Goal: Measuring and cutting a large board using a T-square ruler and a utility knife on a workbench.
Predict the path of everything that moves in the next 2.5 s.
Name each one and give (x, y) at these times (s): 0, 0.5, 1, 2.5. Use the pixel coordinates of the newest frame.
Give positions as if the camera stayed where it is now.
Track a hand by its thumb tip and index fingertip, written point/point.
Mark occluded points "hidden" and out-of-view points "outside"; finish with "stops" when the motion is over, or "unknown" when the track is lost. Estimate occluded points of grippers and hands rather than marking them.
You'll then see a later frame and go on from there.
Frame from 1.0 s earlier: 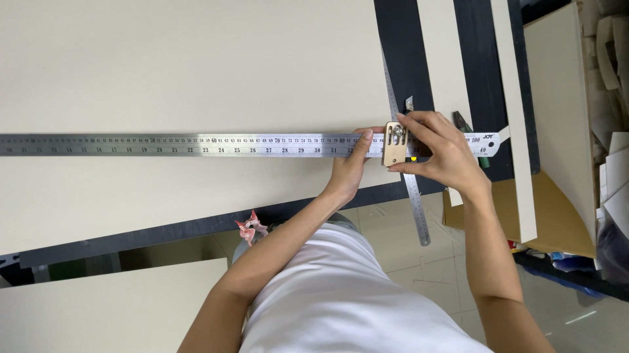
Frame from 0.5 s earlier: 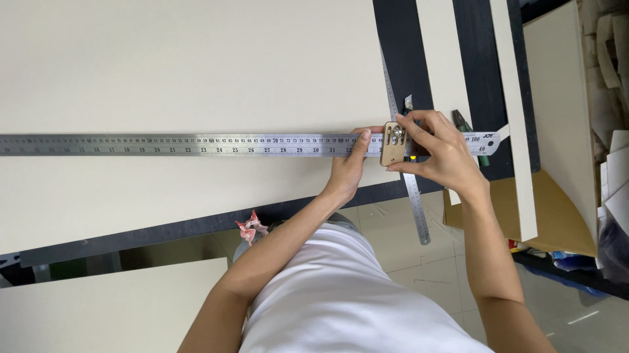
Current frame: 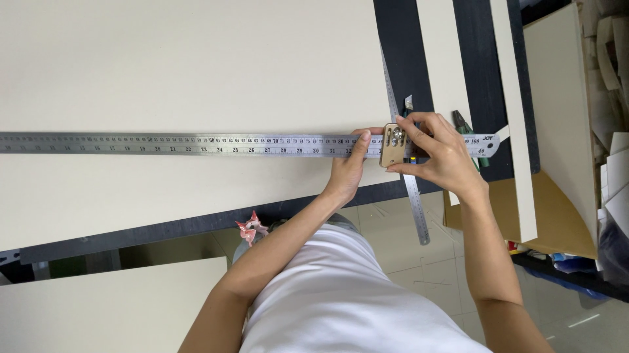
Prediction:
left hand: (366, 129)/(381, 125) (391, 147)/(383, 130) (389, 146)/(379, 132) (393, 144)/(389, 131)
right hand: (394, 168)/(395, 119) (392, 169)/(394, 120) (396, 145)/(386, 139) (391, 140)/(416, 140)

